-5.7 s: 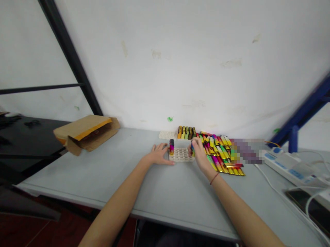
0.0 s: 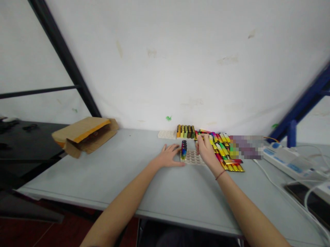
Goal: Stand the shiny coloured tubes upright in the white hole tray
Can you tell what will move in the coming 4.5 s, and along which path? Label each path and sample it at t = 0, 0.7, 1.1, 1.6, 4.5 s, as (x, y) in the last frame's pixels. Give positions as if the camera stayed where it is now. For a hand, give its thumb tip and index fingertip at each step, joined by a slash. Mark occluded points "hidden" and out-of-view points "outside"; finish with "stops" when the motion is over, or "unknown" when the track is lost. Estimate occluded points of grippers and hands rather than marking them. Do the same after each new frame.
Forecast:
shiny red-gold tube: (197, 146) (184, 156) stops
shiny red-gold tube: (234, 161) (234, 161) (233, 162) (232, 162) (204, 145)
right hand: (198, 136)/(193, 139) (186, 153)/(182, 152) (217, 146)/(212, 146) (229, 161)/(236, 163) (202, 138)/(203, 140)

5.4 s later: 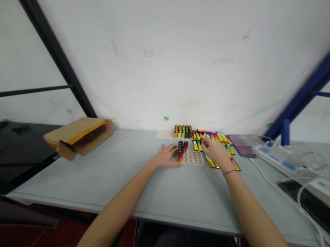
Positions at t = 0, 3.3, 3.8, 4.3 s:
shiny green-gold tube: (210, 161) hidden (187, 149) (186, 149)

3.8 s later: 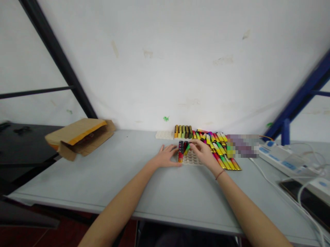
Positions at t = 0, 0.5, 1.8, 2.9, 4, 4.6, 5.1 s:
shiny magenta-gold tube: hidden (215, 160) (205, 143) hidden (208, 144) (188, 150) (186, 151)
right hand: (191, 144)/(188, 144) (188, 147)/(186, 142) (201, 142)/(203, 143) unknown

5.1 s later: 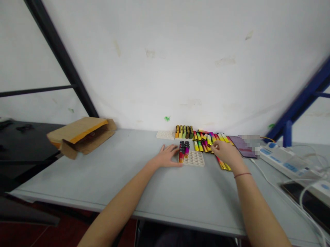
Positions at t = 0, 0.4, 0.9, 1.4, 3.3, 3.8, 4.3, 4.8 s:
shiny red-gold tube: (221, 163) (216, 160) (206, 148) (206, 146) (202, 147) (193, 150) (188, 154) (187, 155)
right hand: (212, 147)/(212, 150) (215, 161)/(217, 161) (205, 145)/(208, 150) (206, 135)/(204, 148) (200, 138)/(201, 144) (193, 144)/(190, 144) (191, 149)/(189, 149) (190, 151)/(189, 151)

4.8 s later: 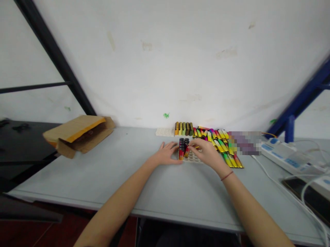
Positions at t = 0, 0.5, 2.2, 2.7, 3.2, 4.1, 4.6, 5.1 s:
shiny green-gold tube: (227, 160) hidden hidden hidden (199, 142) (186, 154) stops
shiny green-gold tube: (233, 161) (233, 161) (233, 161) (233, 161) (233, 161) (233, 161) (229, 162) (226, 163)
right hand: (190, 148)/(188, 148) (211, 140)/(209, 140) unknown

